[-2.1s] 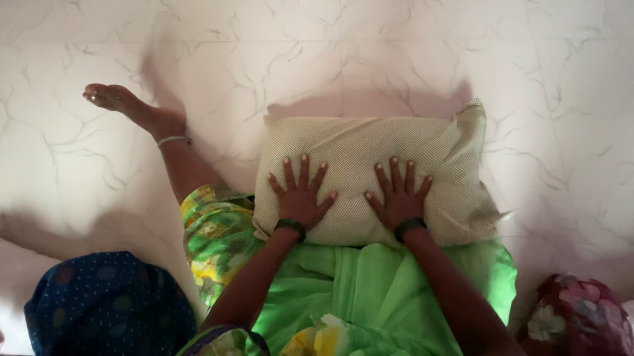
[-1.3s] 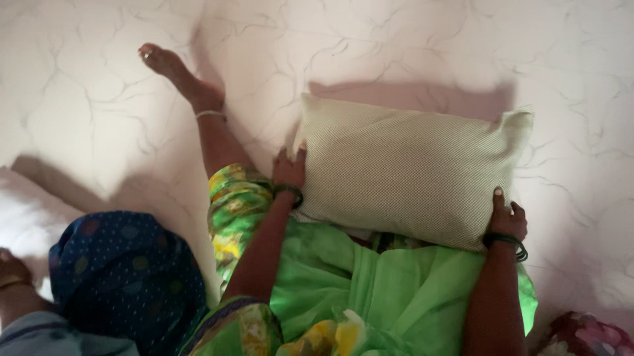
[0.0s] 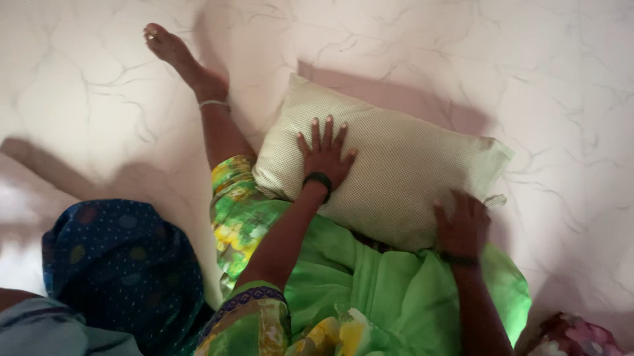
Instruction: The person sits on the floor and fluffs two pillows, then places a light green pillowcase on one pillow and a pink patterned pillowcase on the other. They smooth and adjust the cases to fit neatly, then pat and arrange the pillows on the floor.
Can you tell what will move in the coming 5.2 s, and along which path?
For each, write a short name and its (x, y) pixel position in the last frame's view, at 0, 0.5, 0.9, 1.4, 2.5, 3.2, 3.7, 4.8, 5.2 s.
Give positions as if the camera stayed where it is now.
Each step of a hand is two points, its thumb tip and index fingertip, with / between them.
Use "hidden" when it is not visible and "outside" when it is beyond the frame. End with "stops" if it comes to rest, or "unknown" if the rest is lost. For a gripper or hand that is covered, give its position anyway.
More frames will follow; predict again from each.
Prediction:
light green checked pillow: (379, 166) (363, 157) (374, 155) (383, 159) (377, 150) (394, 162) (398, 170) (518, 211) (525, 204)
white pillow: (20, 218) (20, 218) (20, 218) (20, 218) (20, 218) (20, 218) (20, 218) (20, 218) (52, 155)
left hand: (355, 152)/(343, 124) (356, 153)/(343, 125) (350, 158)/(342, 126) (333, 185)/(301, 149) (336, 182)/(306, 149) (337, 183)/(308, 149) (307, 172)/(289, 154) (173, 164)/(181, 156) (122, 157)/(153, 169)
right hand: (436, 205)/(454, 192) (395, 181)/(412, 157) (408, 172)/(429, 147) (411, 173)/(432, 149) (375, 122)/(398, 103) (469, 184)/(493, 179) (400, 182)/(424, 162) (474, 208)/(502, 183) (472, 205)/(500, 189)

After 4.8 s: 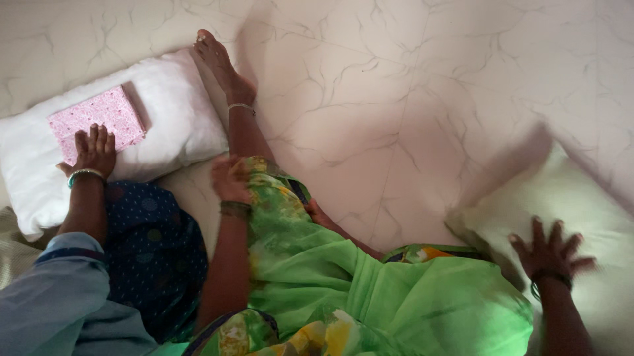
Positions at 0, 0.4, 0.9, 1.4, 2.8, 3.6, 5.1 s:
light green checked pillow: (560, 237) (566, 230) (598, 238) stops
white pillow: (114, 133) (126, 135) (113, 137) (169, 119) (402, 179) (455, 172) (455, 172)
pink patterned pillowcase: (97, 124) (97, 124) (97, 124) (153, 95) (398, 158) (450, 161) (482, 245)
left hand: (216, 159)/(223, 153) (171, 149)/(194, 163) (169, 136)/(181, 141) (191, 146)/(193, 138) (395, 253)/(400, 246) (384, 239)/(385, 242) (347, 179)/(348, 173)
right hand: (505, 234)/(537, 212) (503, 231)/(534, 218) (456, 246)/(470, 236) (456, 244)/(467, 234) (472, 216)/(496, 212) (461, 215)/(463, 190) (609, 209)/(621, 207)

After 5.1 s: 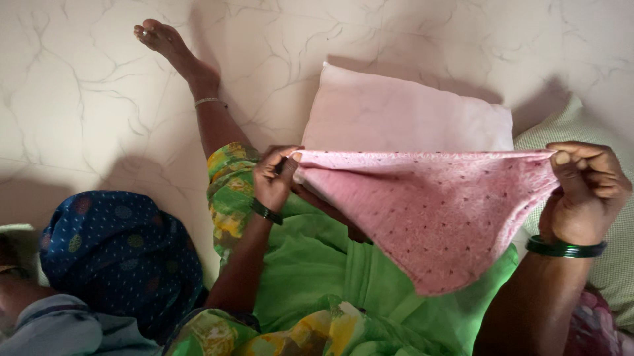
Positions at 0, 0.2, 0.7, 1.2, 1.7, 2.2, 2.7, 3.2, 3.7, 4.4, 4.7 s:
pink patterned pillowcase: (431, 208) (433, 197) (409, 151) (367, 128) (371, 128) (393, 129) (392, 156) (410, 150) (442, 162) (402, 155) (394, 154)
left hand: (298, 155)/(299, 148) (287, 150)/(287, 143) (282, 86)/(283, 79) (275, 143)/(267, 135) (274, 142)/(277, 142) (269, 146)/(270, 140) (315, 171)/(295, 145) (381, 201)/(380, 170) (340, 147)/(355, 132) (378, 176)/(382, 165) (379, 220)/(360, 214)
right hand: (554, 154)/(566, 150) (564, 157)/(564, 154) (558, 104)/(563, 94) (391, 179)/(393, 162) (378, 193)/(374, 179) (477, 138)/(479, 135) (492, 183)/(490, 190) (533, 178)/(532, 184) (623, 206)/(629, 198) (562, 200)/(570, 189) (500, 198)/(539, 186)

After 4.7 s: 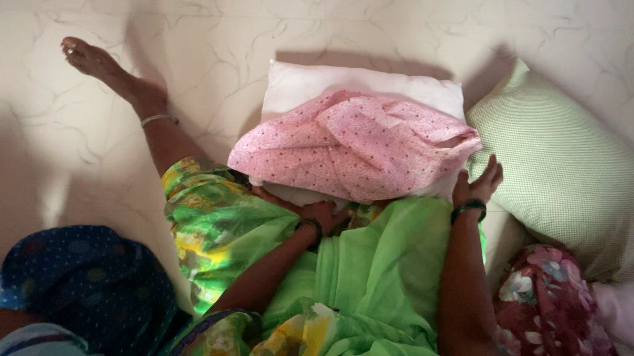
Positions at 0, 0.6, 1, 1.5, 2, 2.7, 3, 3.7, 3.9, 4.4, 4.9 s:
white pillow: (362, 119) (362, 119) (362, 119) (362, 119) (362, 119) (362, 119) (362, 119) (353, 121) (350, 119) (389, 137) (411, 213)
pink patterned pillowcase: (355, 145) (354, 142) (357, 157) (343, 152) (230, 104) (226, 107) (225, 107) (231, 103) (231, 103) (229, 101) (228, 109)
left hand: (350, 214)/(333, 210) (315, 185)/(311, 171) (160, 141)/(161, 135) (125, 69)/(129, 55) (12, 141)/(10, 137) (297, 173)/(270, 146) (284, 169)/(265, 152) (257, 162)/(246, 163) (254, 158)/(243, 160) (258, 163)/(248, 155) (296, 199)/(289, 180)
right hand: (463, 171)/(496, 153) (459, 165)/(463, 159) (539, 171)/(547, 166) (468, 102)/(467, 96) (331, 172)/(330, 160) (353, 185)/(369, 143) (316, 133)/(315, 107) (362, 182)/(372, 137) (366, 183)/(372, 136) (484, 153)/(472, 111) (447, 171)/(450, 142)

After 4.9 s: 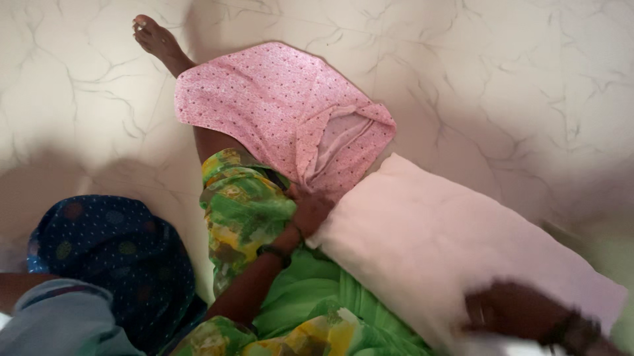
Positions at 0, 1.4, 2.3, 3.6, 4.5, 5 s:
white pillow: (461, 252) (486, 269) (485, 263) (484, 268) (480, 263) (493, 261)
pink patterned pillowcase: (287, 114) (290, 119) (286, 118) (293, 123) (303, 133) (334, 152)
left hand: (333, 212)/(330, 192) (362, 214)/(362, 193) (305, 156)/(301, 153) (327, 139)/(326, 138) (342, 188)/(349, 186) (423, 191)/(426, 181)
right hand: (505, 218)/(509, 190) (372, 230)/(381, 186) (408, 208)/(416, 194) (391, 223)/(395, 204) (388, 198)/(391, 184) (381, 202)/(392, 184)

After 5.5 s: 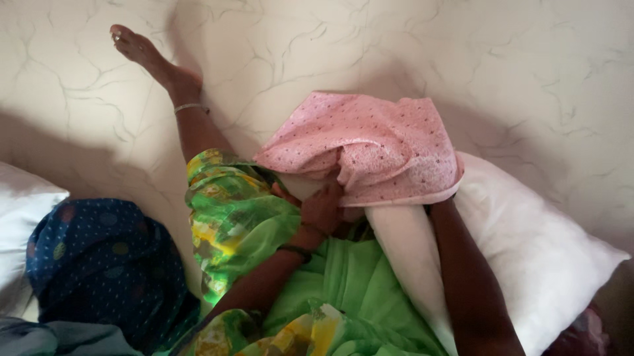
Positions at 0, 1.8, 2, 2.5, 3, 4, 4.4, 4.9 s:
white pillow: (485, 242) (447, 253) (453, 237) (452, 236) (455, 219) (433, 219) (425, 213) (387, 215)
pink patterned pillowcase: (367, 148) (326, 141) (360, 142) (358, 137) (353, 126) (371, 141) (378, 128) (353, 115)
left hand: (356, 215)/(347, 196) (435, 168)/(437, 169) (488, 291)/(492, 286) (359, 222)/(346, 212) (365, 209)/(355, 192) (363, 253)/(355, 250) (379, 213)/(373, 191) (404, 142)/(417, 132)
right hand: (392, 161)/(403, 141) (402, 264)/(408, 232) (448, 207)/(467, 187) (452, 216)/(469, 194) (427, 224)/(419, 190) (444, 191)/(463, 169) (466, 191)/(497, 159) (371, 248)/(384, 200)

